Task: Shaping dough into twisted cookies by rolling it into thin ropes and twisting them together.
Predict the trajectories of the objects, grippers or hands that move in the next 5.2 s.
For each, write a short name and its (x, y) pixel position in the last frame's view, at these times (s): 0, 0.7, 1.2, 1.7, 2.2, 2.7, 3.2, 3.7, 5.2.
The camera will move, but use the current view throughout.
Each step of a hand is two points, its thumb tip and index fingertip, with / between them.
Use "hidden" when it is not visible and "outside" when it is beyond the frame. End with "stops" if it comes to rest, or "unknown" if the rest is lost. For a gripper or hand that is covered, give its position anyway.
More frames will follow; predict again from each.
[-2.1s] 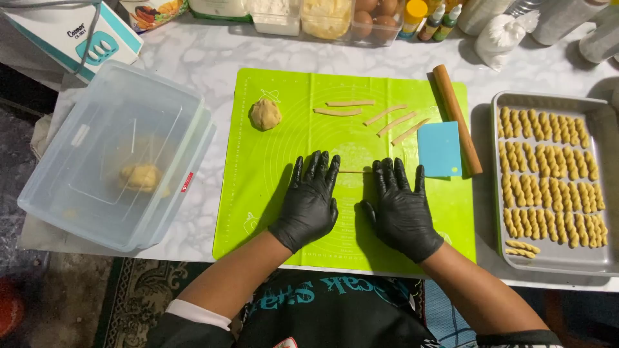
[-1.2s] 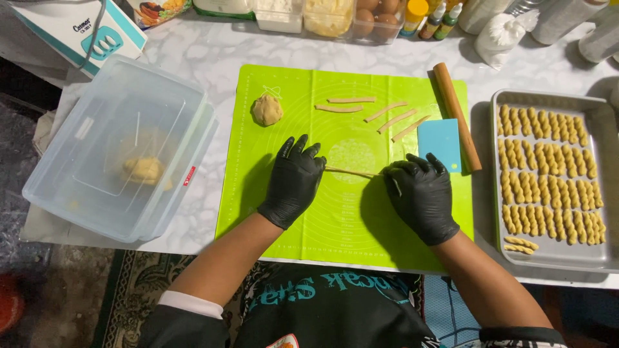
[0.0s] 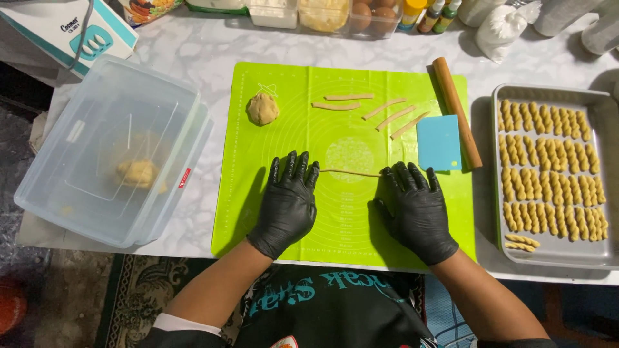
thin dough rope: (349, 173) (349, 173) (347, 174) (347, 174) (348, 174) (346, 173) (343, 175) (338, 167) (340, 165)
left hand: (309, 200)/(318, 166) (313, 210)/(318, 176) (313, 201)/(317, 168) (313, 202)/(319, 180) (317, 185)/(318, 181) (315, 189)/(318, 183) (322, 182)/(320, 183) (333, 169)/(333, 165) (339, 167)/(342, 146)
right hand: (378, 202)/(385, 171) (377, 199)/(383, 168) (375, 204)/(380, 175) (381, 178)/(377, 163) (381, 161)/(383, 159) (381, 165)/(389, 170) (361, 162)/(366, 163) (349, 164)/(348, 161) (346, 167)/(348, 156)

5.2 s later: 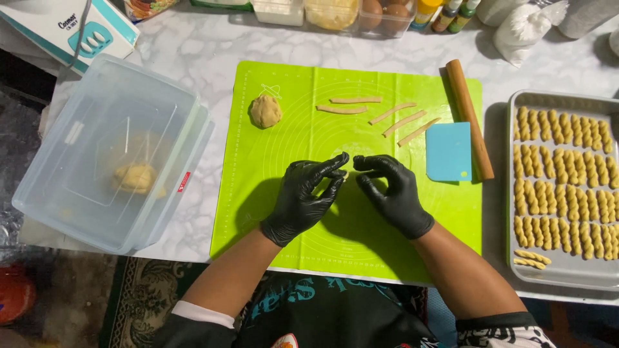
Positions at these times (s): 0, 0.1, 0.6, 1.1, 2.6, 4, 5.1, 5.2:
thin dough rope: (346, 175) (351, 177) (360, 173) (357, 172) stops
left hand: (345, 177)/(350, 157) (350, 180)/(355, 158) (354, 170)/(363, 150) (352, 166)/(356, 161) (347, 167)/(351, 163) (340, 172)/(335, 171) stops
right hand: (352, 177)/(356, 165) (365, 168)/(357, 161) (373, 170)/(360, 173) (366, 177)/(366, 168) (358, 179)/(367, 158) (364, 172)/(368, 167) (367, 179)/(370, 172) (368, 178)/(369, 171)

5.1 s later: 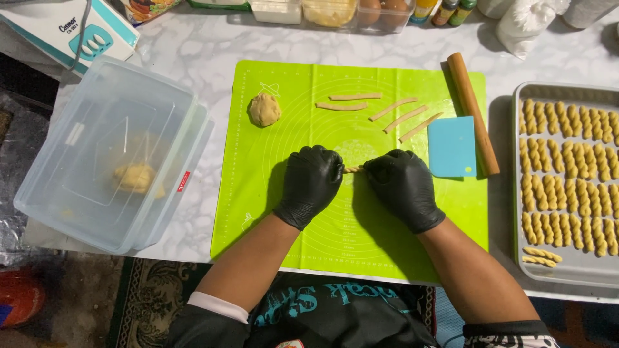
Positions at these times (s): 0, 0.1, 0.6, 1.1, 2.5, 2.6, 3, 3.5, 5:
thin dough rope: (353, 169) (353, 169) (352, 170) (352, 169) (351, 169) (352, 169) (350, 169) (347, 169) (579, 255)
left hand: (338, 166)/(329, 167) (338, 167)/(330, 169) (337, 169)/(331, 168) (336, 169)/(330, 172) (332, 172)/(330, 169) (334, 170)/(331, 167) (334, 170)/(332, 166) (329, 168)/(331, 162) (326, 170)/(347, 148)
right hand: (366, 177)/(369, 169) (367, 176)/(369, 169) (367, 175)/(370, 168) (369, 177)/(372, 171) (369, 177)/(370, 171) (368, 178)/(369, 171) (366, 173)/(369, 167) (352, 182)/(353, 164) (586, 253)/(574, 260)

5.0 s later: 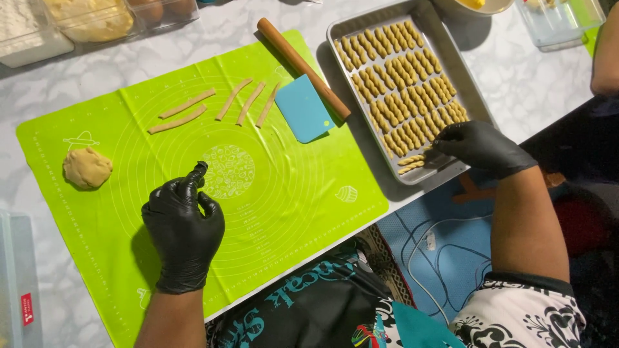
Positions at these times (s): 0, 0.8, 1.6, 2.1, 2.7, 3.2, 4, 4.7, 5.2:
dough strip: (268, 104) (268, 104) (268, 104) (268, 104) (266, 106) (215, 182) (233, 180) (228, 180) (223, 180)
left hand: (195, 196)/(201, 164) (197, 196)/(204, 166) (191, 196)/(188, 168) (173, 195)/(168, 171) (177, 195)/(170, 169) (237, 199)/(201, 167) (215, 189)/(212, 185) (210, 190)/(205, 188) (215, 186)/(211, 190)
right hand: (435, 144)/(432, 152) (454, 143)/(444, 137) (405, 124)/(400, 122) (281, 87)/(282, 71) (275, 84)/(276, 80) (221, 169)/(215, 155) (251, 173)/(243, 165) (243, 179)/(239, 175) (226, 186)/(228, 185)

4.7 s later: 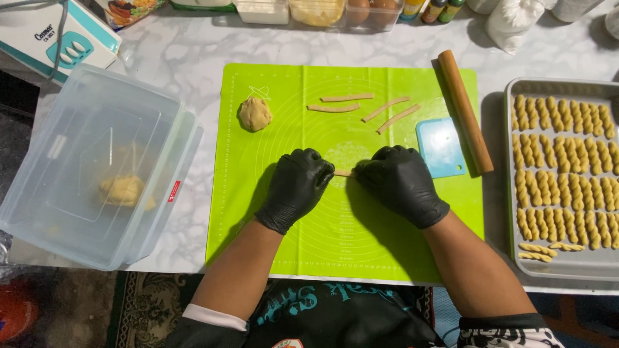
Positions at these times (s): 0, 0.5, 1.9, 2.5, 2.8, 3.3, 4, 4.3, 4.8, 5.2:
dough strip: (343, 174) (339, 172) (341, 174) (343, 175) (347, 176) (348, 176) (352, 175) stops
right hand: (359, 180)/(357, 175) (339, 178)/(341, 178) (347, 177)/(346, 178) (350, 176)/(348, 179) (354, 178)/(352, 179) (362, 176)/(359, 177) (372, 181)/(369, 177) (378, 181)/(376, 178) (384, 181)/(383, 176) (382, 181)/(381, 178)

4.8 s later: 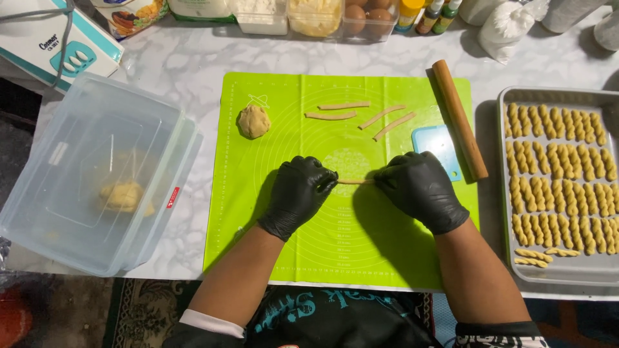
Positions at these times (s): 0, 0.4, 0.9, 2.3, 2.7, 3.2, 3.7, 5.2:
dough strip: (353, 182) (352, 182) (350, 181) (342, 182) (341, 182) (339, 181) hidden hidden
right hand: (380, 187)/(379, 182) (379, 187)/(378, 184) (371, 186)/(369, 183) (352, 186)/(351, 188) (349, 187)/(348, 186) (346, 186)/(349, 185) stops

